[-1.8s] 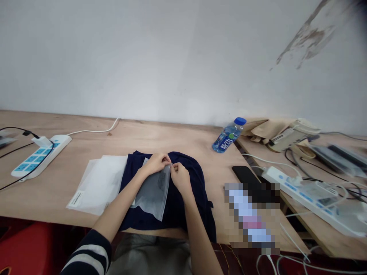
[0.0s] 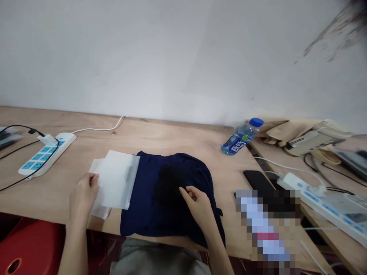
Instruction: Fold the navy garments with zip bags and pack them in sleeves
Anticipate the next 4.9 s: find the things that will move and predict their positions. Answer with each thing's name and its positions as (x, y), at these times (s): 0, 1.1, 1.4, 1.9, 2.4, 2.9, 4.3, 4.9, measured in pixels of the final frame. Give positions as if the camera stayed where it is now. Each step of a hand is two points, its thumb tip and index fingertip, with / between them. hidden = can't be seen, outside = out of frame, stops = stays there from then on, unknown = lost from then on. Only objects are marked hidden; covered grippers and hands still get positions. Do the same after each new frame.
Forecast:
frosted plastic zip bag: (116, 180) (105, 191) stops
black garment: (170, 186) (161, 183) (161, 184) (155, 179) (155, 179) (153, 180) (170, 193) (172, 194)
left hand: (97, 176)/(97, 176) (138, 182)/(134, 173) (145, 192)/(145, 179) (123, 164)/(123, 161) (139, 156)/(144, 153) (132, 159)/(132, 158) (144, 151)/(144, 147) (161, 190)/(154, 170)
right hand: (181, 187)/(183, 196) (189, 202)/(184, 193) (184, 199)/(179, 192) (184, 203)/(178, 198) (181, 179)/(180, 177) (182, 176)/(179, 177) (209, 154)/(205, 152) (189, 192)/(190, 180)

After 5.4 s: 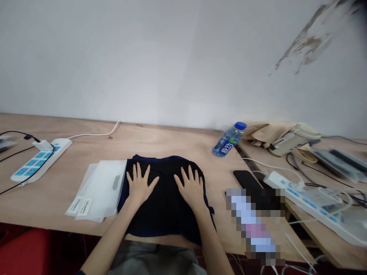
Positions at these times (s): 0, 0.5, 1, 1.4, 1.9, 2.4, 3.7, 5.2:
black garment: (166, 195) (165, 195) (166, 190) (166, 188) (166, 186) (166, 187) (168, 199) (154, 197)
left hand: (157, 178)/(149, 165) (158, 198)/(150, 176) (158, 196)/(152, 176) (150, 178)/(147, 166) (138, 151)/(141, 151) (125, 166)/(126, 165) (146, 194)/(145, 177) (148, 208)/(154, 195)
right hand: (176, 176)/(182, 167) (174, 184)/(183, 172) (176, 184)/(185, 173) (184, 178)/(185, 172) (198, 157)/(197, 159) (211, 174)/(210, 173) (197, 187)/(194, 177) (190, 185)/(189, 188)

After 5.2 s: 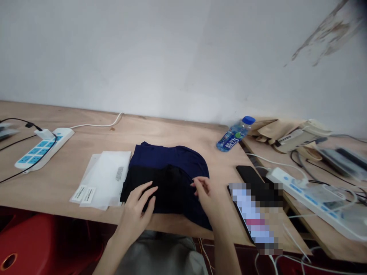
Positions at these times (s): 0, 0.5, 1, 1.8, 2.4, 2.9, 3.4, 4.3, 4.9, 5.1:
frosted plastic zip bag: (107, 179) (107, 179) (107, 179) (107, 179) (107, 175) (133, 155) (177, 165) (172, 165) (175, 164) (176, 165)
black garment: (158, 189) (159, 186) (168, 188) (156, 184) (156, 185) (165, 188) (176, 193) (172, 191) (178, 193) (180, 194)
left hand: (152, 198)/(158, 186) (165, 187)/(170, 178) (141, 187)/(146, 183) (133, 181)/(136, 176) (120, 182)/(120, 182) (126, 164)/(133, 159) (163, 176)/(178, 171) (158, 179)/(170, 176) (165, 179)/(173, 178) (168, 177)/(178, 172)
right hand: (194, 177)/(193, 180) (182, 189)/(183, 190) (184, 183)/(182, 179) (163, 181)/(170, 176) (167, 180)/(168, 178) (176, 184)/(171, 178) (188, 183)/(178, 181) (176, 174)/(171, 173) (191, 192)/(187, 184) (194, 188)/(198, 182)

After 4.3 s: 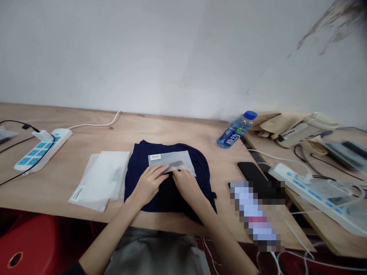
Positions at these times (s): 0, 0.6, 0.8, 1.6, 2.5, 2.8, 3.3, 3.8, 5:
black garment: (171, 189) (177, 192) (180, 192) (185, 189) (182, 188) (179, 187) (178, 187) (176, 182) (176, 181)
left hand: (157, 178)/(170, 175) (164, 178)/(172, 176) (167, 176)/(177, 171) (179, 171)/(188, 164) (176, 172)/(185, 162) (177, 171)/(184, 159) (175, 173)/(182, 168) (174, 173)/(182, 164) (158, 183)/(173, 167)
right hand: (175, 173)/(170, 172) (191, 190)/(187, 182) (194, 186)/(198, 180) (191, 168)/(188, 169) (192, 182)/(182, 173) (188, 188)/(182, 174) (183, 188)/(174, 180) (182, 177)/(176, 169) (181, 191)/(177, 174)

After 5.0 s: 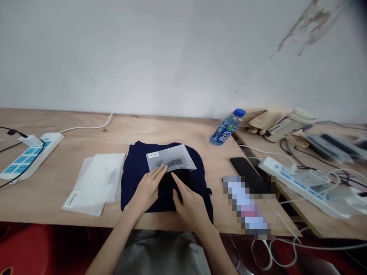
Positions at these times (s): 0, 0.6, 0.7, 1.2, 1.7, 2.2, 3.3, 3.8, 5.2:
frosted plastic zip bag: (170, 160) (171, 160) (171, 160) (169, 160) (170, 162) (167, 163) (166, 165) (164, 167) (156, 125)
black garment: (173, 180) (172, 179) (171, 179) (170, 172) (173, 167) (169, 165) (167, 166) (165, 168) (157, 125)
left hand: (154, 183)/(169, 166) (153, 183)/(164, 167) (154, 182)/(164, 167) (159, 181)/(168, 169) (165, 175)/(172, 161) (156, 175)/(158, 166) (160, 180)/(155, 190) (151, 183)/(148, 193) (139, 185)/(140, 187)
right hand: (177, 189)/(173, 173) (180, 190)/(174, 173) (180, 189)/(174, 173) (177, 180)/(171, 165) (188, 183)/(184, 171) (184, 176)/(177, 168) (170, 175)/(170, 184) (177, 167)/(177, 172) (188, 182)/(185, 170)

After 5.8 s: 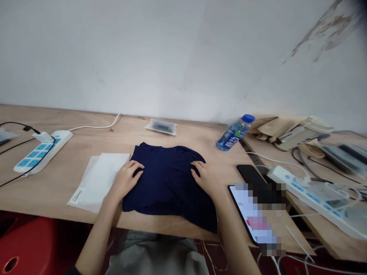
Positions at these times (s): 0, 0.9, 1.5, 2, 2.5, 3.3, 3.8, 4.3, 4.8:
navy garment: (167, 180) (168, 179) (167, 177) (168, 179) (168, 186) (170, 188) (160, 177) (158, 179) (162, 182)
left hand: (141, 170)/(144, 168) (131, 205)/(134, 203) (125, 193)/(126, 189) (124, 206)/(126, 199) (126, 177)/(126, 177) (158, 184)/(162, 180) (129, 175)/(134, 169) (134, 180)/(134, 171) (147, 185)/(150, 179)
right hand: (193, 168)/(189, 163) (201, 211)/(199, 207) (201, 204)/(200, 205) (212, 206)/(210, 202) (213, 187)/(211, 185) (214, 196)/(215, 197) (150, 192)/(138, 178) (169, 179)/(173, 184) (173, 176)/(172, 169)

